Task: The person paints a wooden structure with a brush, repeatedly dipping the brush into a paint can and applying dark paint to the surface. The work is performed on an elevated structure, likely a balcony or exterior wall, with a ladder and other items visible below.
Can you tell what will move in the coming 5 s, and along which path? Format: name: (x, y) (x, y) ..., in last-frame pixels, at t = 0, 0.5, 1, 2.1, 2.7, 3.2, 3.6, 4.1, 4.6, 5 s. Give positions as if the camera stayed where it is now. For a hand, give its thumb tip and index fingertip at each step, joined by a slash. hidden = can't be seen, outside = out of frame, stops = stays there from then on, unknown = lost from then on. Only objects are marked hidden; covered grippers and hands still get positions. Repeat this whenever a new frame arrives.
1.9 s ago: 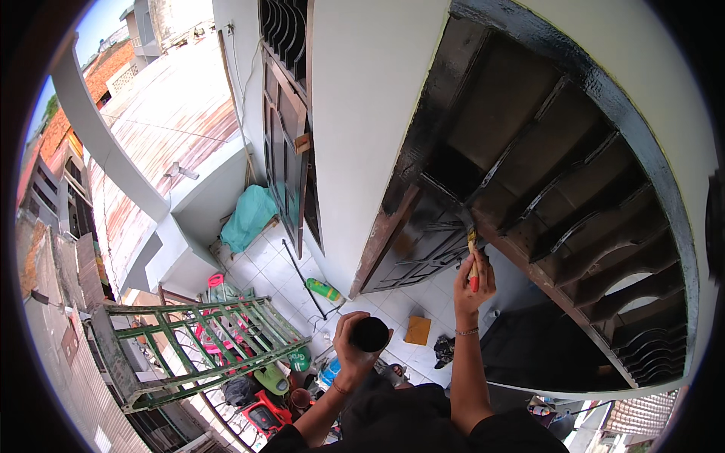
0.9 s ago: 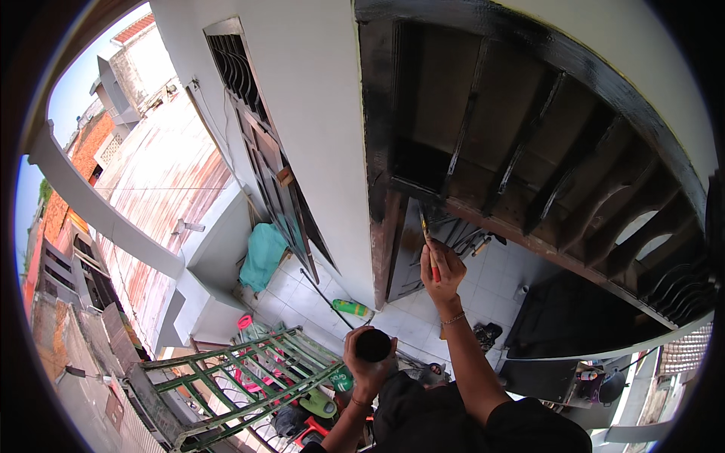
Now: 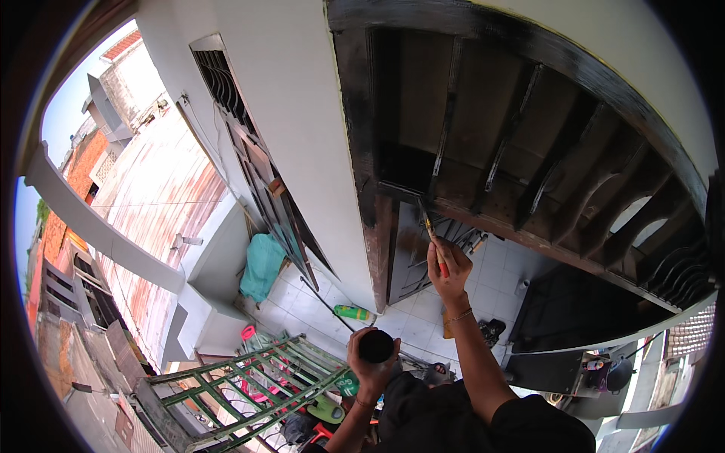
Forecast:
paintbrush with red-tipped wooden handle: (432, 233) (462, 251) (460, 249) (423, 285) (412, 235) (397, 225) (397, 236) (382, 224) (415, 229) (427, 236)
small cup of black paint: (376, 347) (374, 354) (375, 354) (362, 365) (390, 353) (401, 346) (388, 347) (382, 347) (382, 353) (378, 352)
left hand: (397, 343)/(373, 332) (395, 348)/(371, 338) (395, 348)/(373, 338) (380, 359)/(356, 350) (407, 348)/(386, 337) (421, 342)/(399, 330) (409, 343)/(385, 331) (403, 342)/(380, 330) (401, 346)/(380, 336) (398, 347)/(376, 336)
right hand: (435, 245)/(437, 237) (458, 258)/(463, 250) (457, 255)/(461, 247) (423, 289)/(428, 279) (412, 241)/(413, 231) (398, 233)/(399, 221) (403, 245)/(403, 235) (384, 232)/(384, 222) (414, 234)/(417, 226) (428, 242)/(432, 234)

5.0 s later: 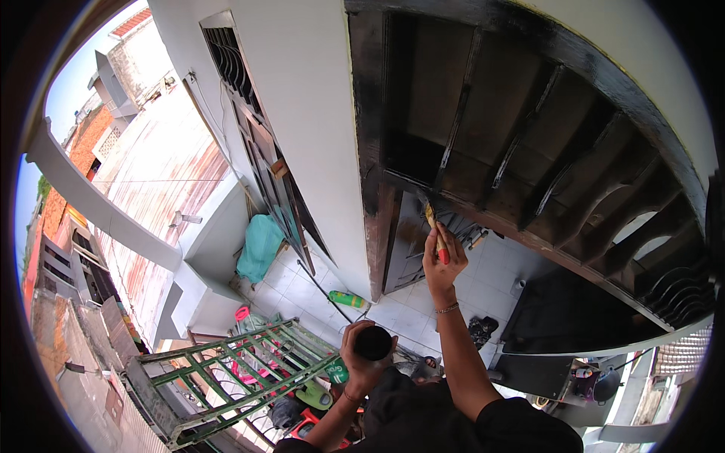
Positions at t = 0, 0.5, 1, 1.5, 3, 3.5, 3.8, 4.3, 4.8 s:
paintbrush with red-tipped wooden handle: (434, 224) (469, 250) (466, 248) (495, 334) (577, 385) (570, 378) (557, 364) (511, 302) (494, 275)
small cup of black paint: (373, 343) (376, 338) (364, 339) (422, 328) (527, 358) (522, 348) (503, 330) (462, 287) (447, 258)
left hand: (393, 339)/(372, 326) (396, 334)/(377, 320) (388, 335)/(364, 322) (431, 334)/(416, 316) (530, 368)/(526, 346) (525, 358)/(521, 336) (511, 340)/(501, 318) (473, 298)/(458, 275) (458, 268)/(443, 249)
right hand: (434, 230)/(439, 222) (464, 255)/(471, 249) (462, 255)/(468, 247) (511, 339)/(510, 333) (573, 390)/(582, 383) (569, 388)/(578, 383) (554, 372)/(563, 365) (522, 308)/(521, 305) (505, 282)/(503, 278)

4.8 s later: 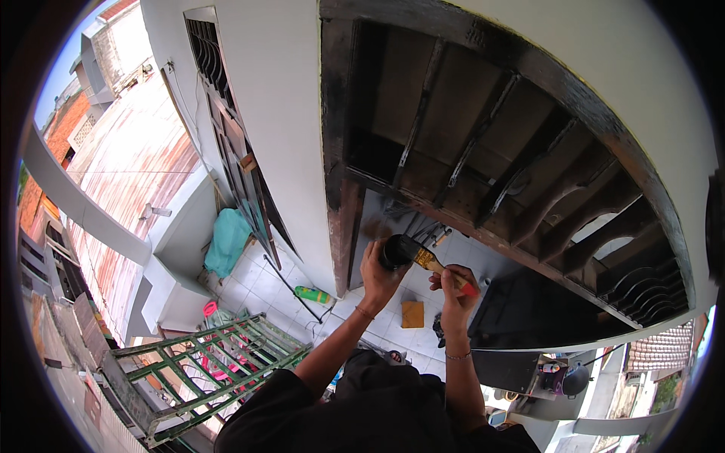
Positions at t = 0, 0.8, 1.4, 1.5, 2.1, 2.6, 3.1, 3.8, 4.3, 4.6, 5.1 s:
paintbrush with red-tipped wooden handle: (436, 266) (441, 238) (445, 245) (454, 259) (377, 228) (434, 250) (370, 218) (403, 236) (481, 260) (435, 227) (482, 248)
small cup of black paint: (395, 251) (370, 257) (352, 280) (347, 284) (313, 293) (321, 290) (312, 298) (311, 295) (329, 291) (356, 284) (357, 281)
left hand: (406, 261)/(392, 243) (384, 259)/(365, 249) (369, 279)/(351, 271) (364, 282)/(346, 274) (336, 287)/(317, 286) (342, 286)/(323, 282) (335, 291)/(315, 283) (335, 290)/(315, 280) (352, 287)/(333, 275) (375, 281)/(360, 266) (380, 279)/(363, 265)
right hand: (447, 272)/(446, 269) (440, 246)/(444, 239) (443, 257)/(448, 250) (451, 268)/(456, 263) (370, 230)/(377, 222) (425, 256)/(430, 247) (362, 224)/(367, 214) (398, 237)/(405, 229) (471, 265)/(476, 259) (431, 234)/(438, 225) (476, 252)/(484, 245)

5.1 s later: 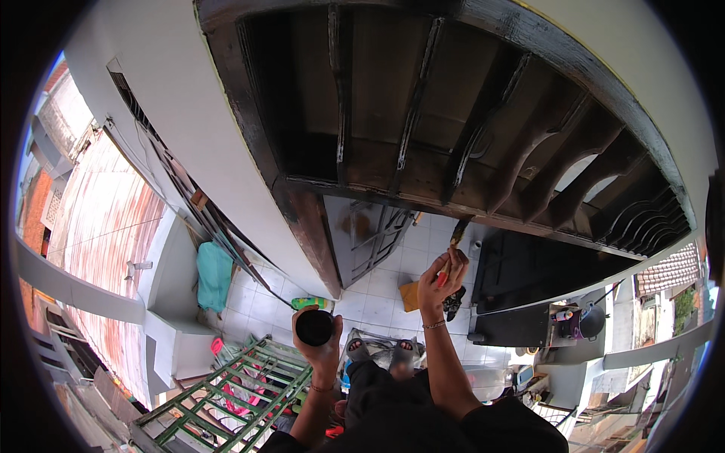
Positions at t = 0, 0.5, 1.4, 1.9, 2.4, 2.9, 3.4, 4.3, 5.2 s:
paintbrush with red-tipped wooden handle: (451, 249) (478, 254) (417, 253) (405, 263) (359, 255) (323, 258) (319, 267) (322, 268) (310, 279)
small cup of black paint: (315, 327) (319, 332) (318, 333) (305, 343) (294, 354) (284, 362) (296, 369) (298, 377) (297, 392)
left hand: (340, 318)/(316, 308) (342, 322)/(320, 311) (341, 326)/(316, 316) (329, 337)/(303, 327) (316, 345)/(288, 337) (301, 353)/(275, 345) (316, 364)/(287, 355) (318, 369)/(288, 362) (315, 386)/(286, 379)
right hand: (445, 255)/(452, 247) (470, 261)/(473, 253) (411, 259)/(414, 250) (400, 270)/(403, 262) (353, 260)/(353, 252) (330, 266)/(327, 258) (320, 280)/(320, 272) (326, 272)/(325, 266) (320, 285)/(318, 275)

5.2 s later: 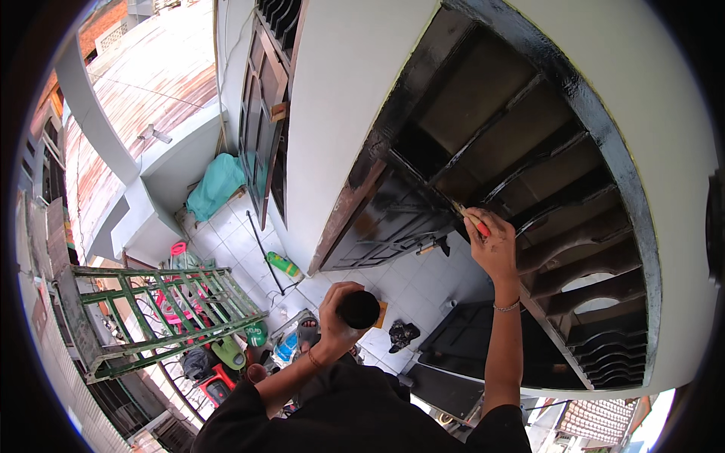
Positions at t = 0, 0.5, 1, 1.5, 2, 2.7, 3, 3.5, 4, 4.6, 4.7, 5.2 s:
paintbrush with red-tipped wooden handle: (463, 212) (466, 237) (456, 238) (457, 240) (483, 236) (496, 233) (472, 225) (463, 218) (464, 212) (482, 197) (476, 202) (479, 207)
small cup of black paint: (358, 309) (357, 311) (366, 311) (378, 311) (389, 304) (389, 305) (390, 307) (382, 304) (377, 302) (361, 311) (361, 314) (360, 320)
left hand: (378, 311)/(360, 289) (378, 313)/(360, 291) (387, 310)/(369, 289) (397, 311)/(382, 289) (407, 304)/(393, 282) (409, 306)/(395, 284) (411, 308)/(395, 284) (404, 306)/(386, 283) (399, 305)/(381, 281) (385, 311)/(365, 290) (385, 314)/(364, 293) (385, 320)/(366, 298)
right hand: (469, 220)/(472, 212) (464, 242)/(468, 239) (460, 239)/(465, 233) (459, 244)/(465, 235) (479, 243)/(485, 235) (492, 237)/(499, 225) (467, 238)/(470, 221) (458, 234)/(461, 220) (465, 222)/(467, 206) (484, 202)/(484, 200) (481, 203)/(482, 201) (486, 204)/(485, 207)

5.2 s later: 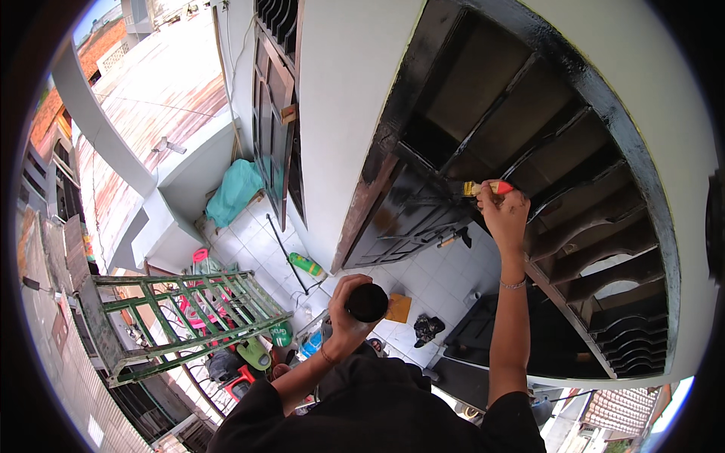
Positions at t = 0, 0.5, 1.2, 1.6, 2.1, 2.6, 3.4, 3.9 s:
paintbrush with red-tipped wooden handle: (477, 188) (468, 186) (462, 191) (478, 171) (513, 182) (513, 183) (515, 208) (498, 181)
small cup of black paint: (366, 304) (367, 300) (380, 293) (400, 277) (420, 271) (425, 271) (419, 268) (419, 275)
left hand: (391, 303)/(370, 281) (389, 300)/(369, 279) (402, 293)/(384, 272) (423, 280)/(406, 257) (443, 273)/(431, 251) (448, 277)/(437, 254) (438, 270)/(433, 247) (442, 277)/(430, 254)
right hand: (483, 184)/(483, 187) (475, 181)/(474, 189) (463, 187)/(466, 191) (476, 172)/(481, 169) (506, 178)/(512, 174) (511, 189)/(517, 185) (511, 205)/(518, 201) (495, 180)/(504, 175)

